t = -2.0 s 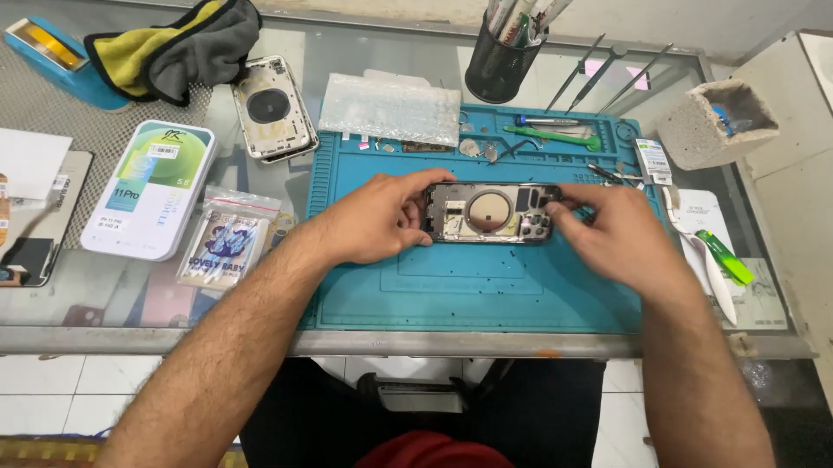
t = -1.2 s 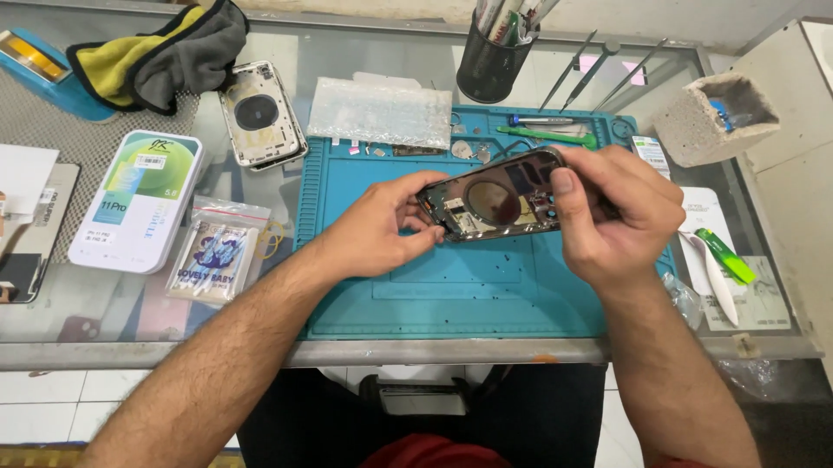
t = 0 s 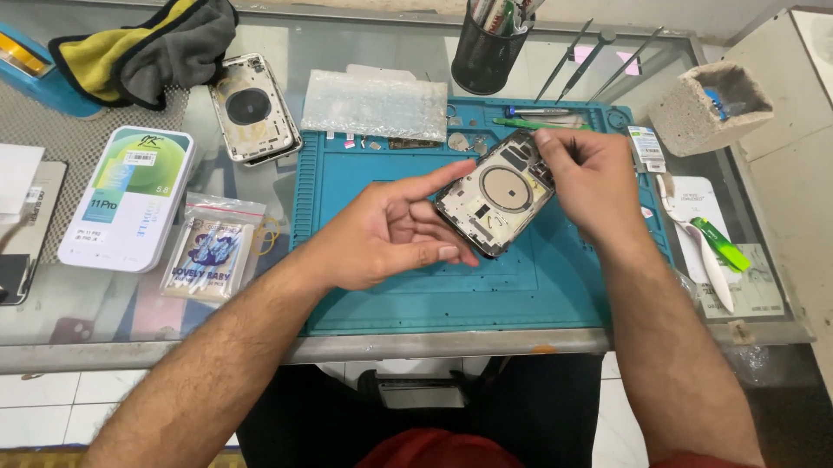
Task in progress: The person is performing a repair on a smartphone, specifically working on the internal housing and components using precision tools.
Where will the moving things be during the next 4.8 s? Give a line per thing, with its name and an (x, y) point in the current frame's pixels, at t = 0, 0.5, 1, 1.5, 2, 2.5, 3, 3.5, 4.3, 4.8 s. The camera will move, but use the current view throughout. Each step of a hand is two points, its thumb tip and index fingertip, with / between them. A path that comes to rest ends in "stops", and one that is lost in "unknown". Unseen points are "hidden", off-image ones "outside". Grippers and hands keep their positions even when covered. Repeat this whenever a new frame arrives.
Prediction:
dark-framed smartphone housing: (500, 194) (496, 194) (468, 189) (469, 211) stops
black precision tweezers: hidden hidden hidden (499, 238) (474, 242) (467, 247) (473, 246) (473, 246) (469, 246) hidden
left hand: (455, 257)/(474, 161) (456, 248)/(463, 148) (423, 208)/(436, 161) (428, 211)/(448, 182) (408, 246)/(444, 173) (409, 248)/(447, 174) (402, 248)/(441, 173) (404, 247)/(444, 174) stops
right hand: (540, 133)/(525, 147) (536, 138)/(523, 158) (540, 135)/(531, 142) (494, 249)/(459, 229) (474, 253)/(448, 242) (470, 254)/(445, 246) (483, 259)/(452, 247) (482, 259)/(451, 247) (473, 254)/(444, 246) (458, 258)/(439, 239)

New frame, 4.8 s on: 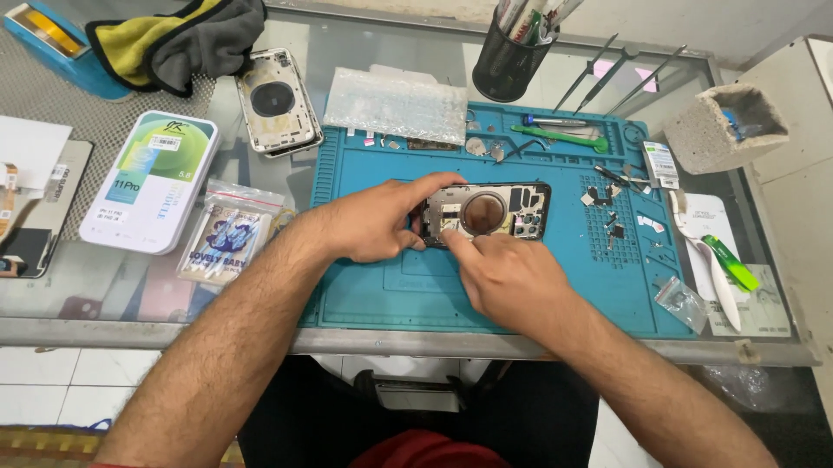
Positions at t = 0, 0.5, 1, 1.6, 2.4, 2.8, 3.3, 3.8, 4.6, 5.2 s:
dark-framed smartphone housing: (484, 214) (484, 212) (483, 213) (485, 211) (484, 208) (498, 180) (461, 198) (477, 182) (479, 173) (483, 173)
black precision tweezers: hidden hidden hidden hidden hidden (593, 191) (537, 164) (572, 192) (524, 221) (547, 206)
left hand: (424, 245)/(460, 177) (424, 242)/(462, 176) (424, 244)/(462, 177) (425, 245)/(463, 178) (422, 243)/(458, 175) (441, 234)/(464, 162) (477, 215)/(492, 180) (448, 109)/(517, 145) (465, 99)/(522, 157) (485, 108)/(531, 173)
right hand: (471, 258)/(453, 238) (474, 255)/(467, 251) (470, 250)/(467, 252) (475, 236)/(461, 231) (521, 243)/(517, 242) (561, 180)/(556, 172) (497, 148)/(493, 135) (554, 188)/(542, 176) (529, 220)/(517, 230) (519, 217)/(510, 226)

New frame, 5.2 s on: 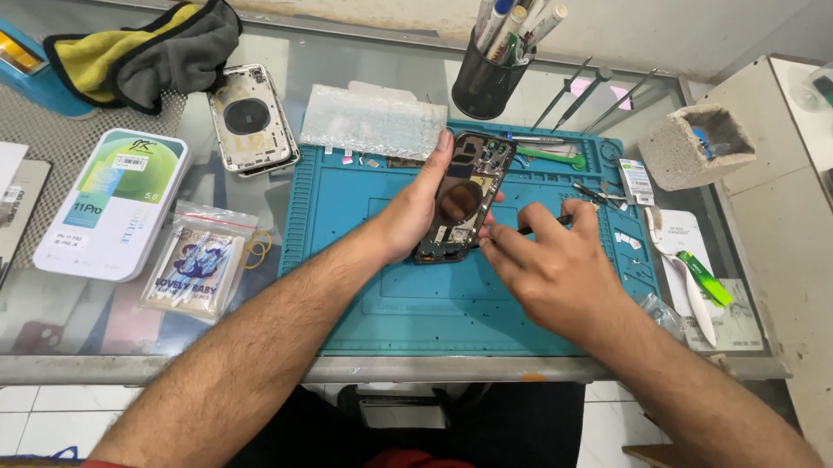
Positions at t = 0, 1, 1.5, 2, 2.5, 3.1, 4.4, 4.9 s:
dark-framed smartphone housing: (461, 198) (462, 199) (464, 199) (470, 199) (471, 201) (457, 197) (441, 198) (442, 200)
black precision tweezers: (526, 230) (505, 242) (499, 232) (498, 238) (508, 243) (508, 256) (506, 262) (506, 263)
left hand: (461, 135)/(509, 196) (454, 145)/(503, 201) (467, 138)/(516, 192) (471, 148)/(506, 210) (473, 144)/(509, 223) (439, 145)/(498, 212) (408, 123)/(479, 173) (411, 122)/(482, 173)
right hand: (499, 241)/(490, 250) (498, 239)/(490, 251) (503, 228)/(492, 243) (494, 236)/(489, 249) (501, 237)/(490, 252) (505, 256)/(479, 261) (504, 268)/(483, 268) (502, 269)/(478, 269)

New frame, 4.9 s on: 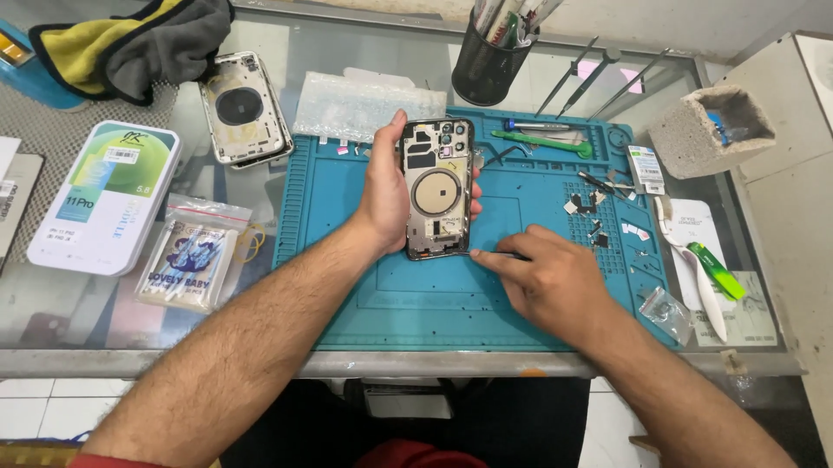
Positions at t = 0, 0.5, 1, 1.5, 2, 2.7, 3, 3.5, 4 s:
black precision tweezers: (504, 255) (489, 254) (473, 249) (473, 252) (502, 256) (495, 259) (489, 259) (497, 257) (504, 256)

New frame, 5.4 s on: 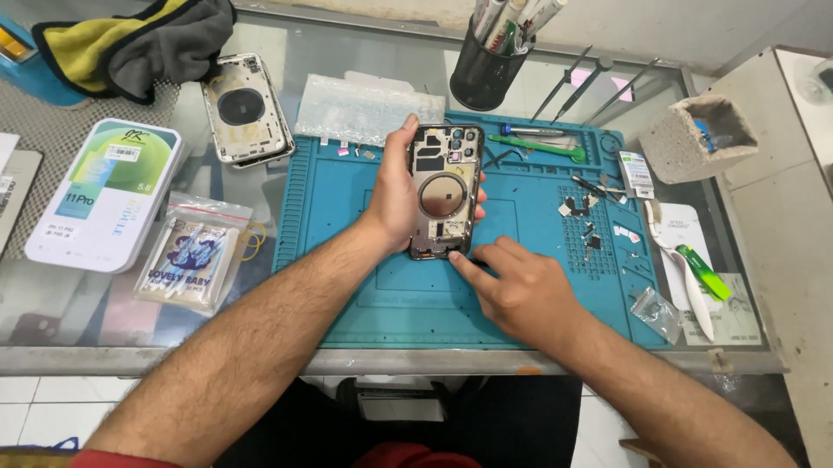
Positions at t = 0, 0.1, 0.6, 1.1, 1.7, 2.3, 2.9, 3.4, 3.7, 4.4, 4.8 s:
black precision tweezers: (476, 261) (489, 260) (493, 258) hidden hidden (497, 255) (500, 258) (487, 261) (481, 261) (464, 259) (456, 256)
right hand: (478, 268)/(454, 260) (487, 267)/(461, 260) (494, 268)/(468, 257) (476, 264)/(453, 258) (474, 277)/(465, 271) (490, 260)/(472, 255) (496, 264)/(474, 262) (490, 268)/(463, 264) (486, 266)/(460, 264) (478, 268)/(445, 260) (468, 267)/(448, 258)

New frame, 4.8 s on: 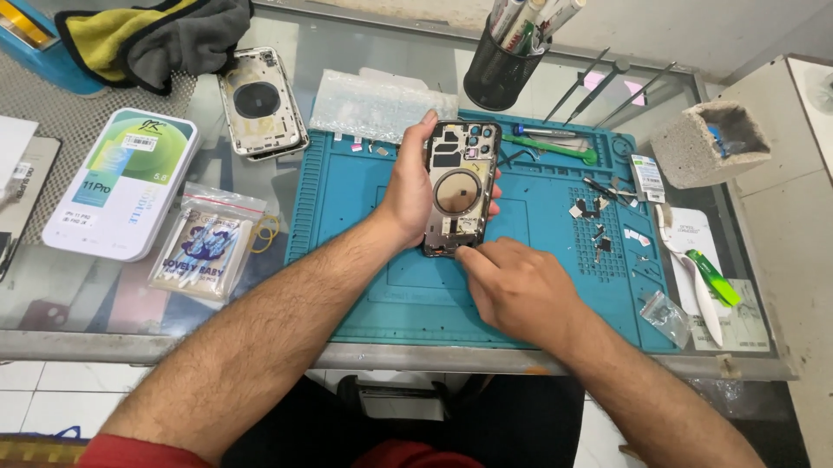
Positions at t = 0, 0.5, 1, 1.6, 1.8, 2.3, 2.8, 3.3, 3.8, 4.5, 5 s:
dark-framed smartphone housing: (458, 189) (457, 182) (462, 191) (477, 200) (479, 201) (479, 200) (478, 200) (461, 191) stops
black precision tweezers: (467, 255) (456, 250) (491, 255) (465, 265) (456, 268) (460, 270) (461, 267) (495, 256) (489, 259) (496, 257) (495, 257)
left hand: (434, 114)/(497, 167) (424, 103)/(497, 152) (443, 118)/(502, 164) (460, 132)/(519, 174) (459, 135)/(520, 178) (462, 135)/(521, 180) (461, 132)/(521, 173) (439, 117)/(499, 158) stops

